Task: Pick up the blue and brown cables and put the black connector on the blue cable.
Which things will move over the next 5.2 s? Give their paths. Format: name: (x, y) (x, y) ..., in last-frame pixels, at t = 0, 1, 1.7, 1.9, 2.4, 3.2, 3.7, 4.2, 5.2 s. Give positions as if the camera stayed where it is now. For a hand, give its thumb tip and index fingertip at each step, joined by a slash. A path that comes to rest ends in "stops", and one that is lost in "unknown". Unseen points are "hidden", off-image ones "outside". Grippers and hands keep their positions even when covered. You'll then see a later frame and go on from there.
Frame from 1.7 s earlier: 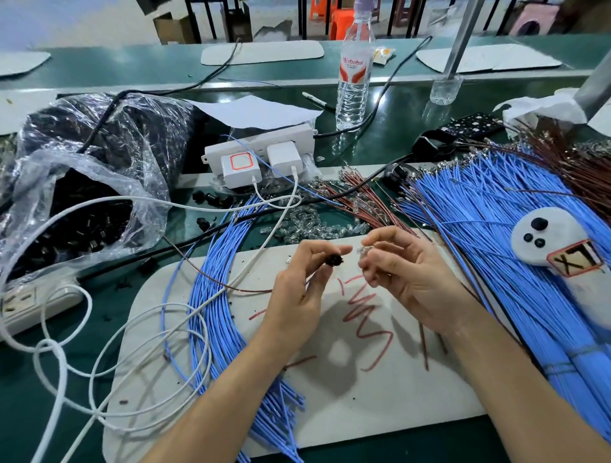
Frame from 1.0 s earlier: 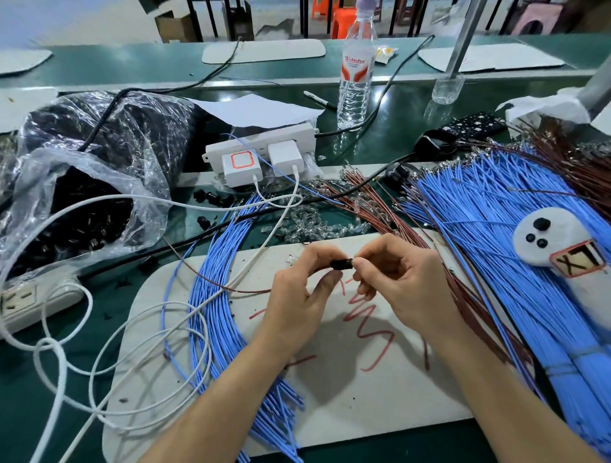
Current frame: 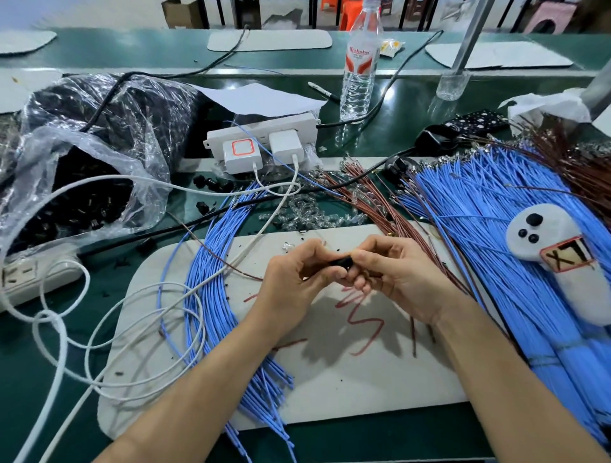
black connector with brown and blue wires: (343, 263) (333, 254) (341, 261) (337, 253) (334, 251) (340, 257) (350, 270) (344, 268) (348, 260)
small clear bulb: hidden (343, 254) (350, 257) (351, 249) (351, 241) (350, 251) (359, 265) (358, 261) (357, 255)
left hand: (343, 271)/(340, 262) (342, 258)/(345, 243) (344, 269)/(349, 260) (342, 263)/(346, 246) (336, 257)/(344, 238) (343, 268)/(342, 249) (354, 283)/(354, 272) (349, 280)/(348, 272) (352, 273)/(350, 266)
right hand: (352, 258)/(351, 265) (346, 243)/(345, 244) (354, 240)/(357, 248) (361, 233)/(362, 240) (355, 242)/(354, 233) (351, 252)/(352, 250) (359, 261)/(353, 264) (352, 260)/(344, 262) (358, 253)/(358, 253)

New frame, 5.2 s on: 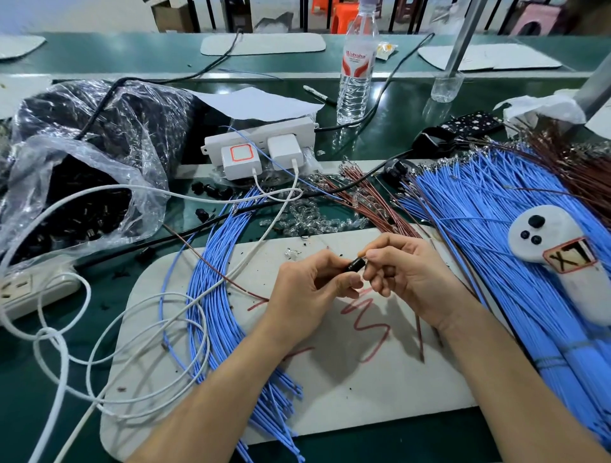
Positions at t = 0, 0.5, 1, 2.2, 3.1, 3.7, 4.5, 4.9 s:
black connector with brown and blue wires: (355, 265) (356, 260) (337, 253) (335, 257) (340, 256) (318, 259) (344, 255) (342, 253)
small clear bulb: (364, 260) (365, 255) (361, 251) (362, 249) (359, 251) (349, 260) (361, 247) (357, 252)
left hand: (359, 279)/(357, 271) (357, 269)/(350, 273) (340, 260)/(336, 250) (327, 261)/(341, 252) (346, 257)/(349, 245) (343, 262)/(345, 264) (347, 259)/(355, 233) (340, 258)/(343, 240)
right hand: (365, 258)/(364, 257) (366, 248)/(367, 251) (364, 246)/(363, 247) (368, 251)/(365, 241) (364, 254)/(361, 248) (354, 260)/(349, 256) (367, 244)/(362, 243) (357, 251)/(360, 249)

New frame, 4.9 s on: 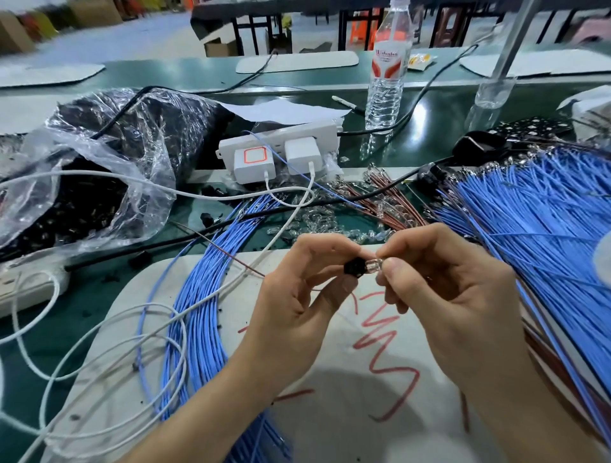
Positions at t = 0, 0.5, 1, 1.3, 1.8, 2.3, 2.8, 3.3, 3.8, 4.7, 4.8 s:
black connector with brown and blue wires: (355, 267) (360, 272) (365, 285) (366, 290) (365, 282) (361, 281) (353, 272) (351, 273) (358, 288) (365, 295) (364, 295)
small clear bulb: (373, 265) (377, 269) (378, 274) (377, 282) (376, 278) (368, 274) (397, 252) (366, 273) (370, 281) (375, 286) (373, 286)
left hand: (353, 274)/(357, 249) (364, 280)/(369, 256) (377, 299)/(374, 261) (375, 306)/(373, 283) (375, 297)/(370, 284) (368, 293)/(366, 279) (360, 282)/(365, 268) (356, 282)/(366, 263) (365, 306)/(368, 290) (370, 307)/(376, 296) (371, 307)/(376, 296)
right hand: (374, 265)/(378, 262) (378, 268)/(377, 266) (379, 273)/(377, 273) (370, 286)/(380, 290) (386, 284)/(376, 287) (377, 281)/(362, 280) (387, 264)/(398, 249) (372, 273)/(372, 272) (372, 282)/(368, 274) (379, 298)/(368, 291) (379, 297)/(368, 290)

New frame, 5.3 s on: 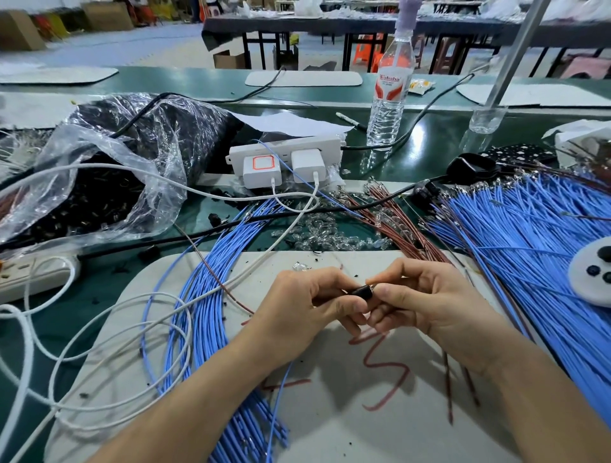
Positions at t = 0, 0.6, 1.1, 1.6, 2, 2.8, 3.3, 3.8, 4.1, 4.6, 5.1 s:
black connector with brown and blue wires: (362, 293) (352, 289) (354, 298) (365, 314) (361, 304) (363, 295) (363, 282) (353, 288) (352, 287) (355, 281) (348, 280)
small clear bulb: (371, 287) (392, 272) (367, 291) (373, 306) (372, 300) (372, 290) (375, 279) (361, 285) (362, 284) (365, 279) (360, 275)
left hand: (368, 306)/(370, 295) (363, 306)/(359, 289) (363, 315)/(362, 296) (374, 328)/(377, 314) (372, 319)/(371, 312) (368, 310)/(372, 300) (367, 291)/(375, 277) (360, 290)/(375, 288) (361, 288)/(373, 292) (367, 288)/(361, 269) (363, 281)/(358, 276)
right hand: (377, 295)/(370, 291) (394, 274)/(392, 273) (368, 294)/(370, 290) (373, 309)/(381, 309) (372, 305)/(371, 303) (376, 286)/(372, 295) (388, 264)/(320, 290) (374, 273)/(338, 294) (374, 274)/(344, 297) (368, 261)/(338, 276) (365, 282)/(360, 279)

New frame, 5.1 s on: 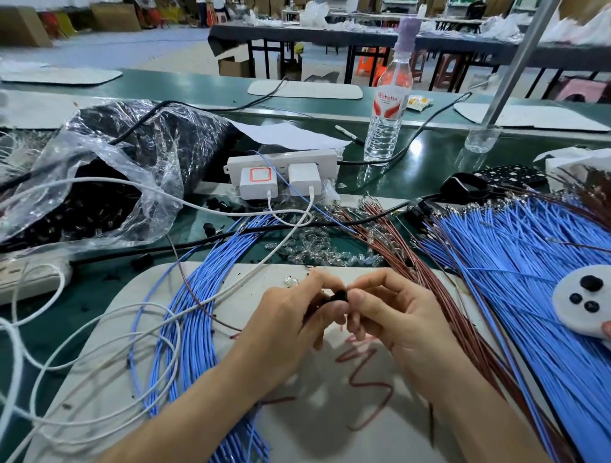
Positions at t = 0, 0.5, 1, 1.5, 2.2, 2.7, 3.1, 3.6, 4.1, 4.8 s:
black connector with brown and blue wires: (336, 298) (332, 304) (337, 308) (333, 297) (335, 295) (344, 299) (341, 297) (340, 307) stops
small clear bulb: (347, 294) (344, 301) (348, 303) (374, 288) (355, 295) (356, 292) (356, 294) (354, 303) (356, 306) (363, 303)
left hand: (350, 300)/(347, 294) (344, 301)/(337, 309) (355, 303)/(345, 309) (350, 296)/(343, 297) (341, 305)/(350, 291) (352, 304)/(359, 305) (352, 304)/(357, 301) (352, 319)/(355, 298) (358, 324)/(356, 309) (355, 324)/(354, 304)
right hand: (352, 301)/(348, 297) (346, 299)/(353, 314) (346, 298)/(352, 312) (374, 283)/(378, 288) (356, 300)/(360, 295) (355, 301)/(351, 288) (353, 300)/(355, 297) (352, 293)/(357, 310) (358, 298)/(364, 319) (361, 279)/(377, 322)

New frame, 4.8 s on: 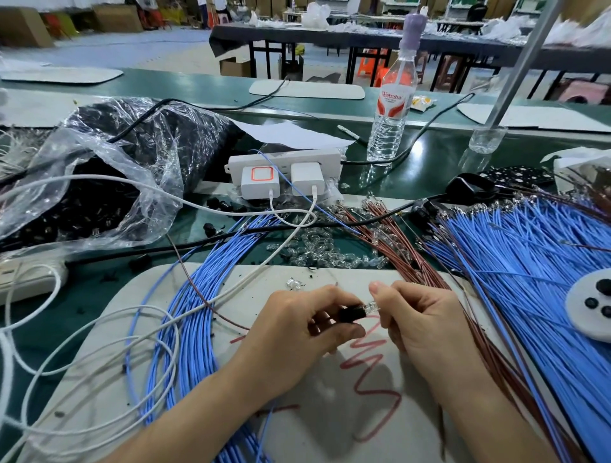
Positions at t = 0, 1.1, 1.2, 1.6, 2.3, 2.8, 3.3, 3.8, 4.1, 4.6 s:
black connector with brown and blue wires: (351, 313) (352, 323) (353, 324) (348, 311) (349, 302) (353, 309) (355, 310) (353, 308) (354, 301) (348, 314)
small clear bulb: (370, 307) (368, 322) (369, 323) (363, 308) (367, 299) (369, 302) (368, 305) (361, 301) (365, 299) (356, 309)
left hand: (362, 329)/(361, 308) (366, 340)/(368, 314) (366, 337)/(368, 313) (359, 323)/(366, 296) (357, 311)/(361, 293) (361, 323)/(362, 303) (363, 319)/(359, 305) (357, 310)/(358, 304) (356, 302)/(368, 295) (355, 319)/(354, 320)
right hand: (368, 282)/(385, 327) (357, 299)/(394, 337) (358, 298)/(393, 340) (363, 298)/(362, 315) (369, 292)/(369, 298) (369, 289)/(370, 296) (371, 298)/(364, 300) (363, 304)/(359, 301) (376, 299)/(364, 302) (360, 314)/(358, 316)

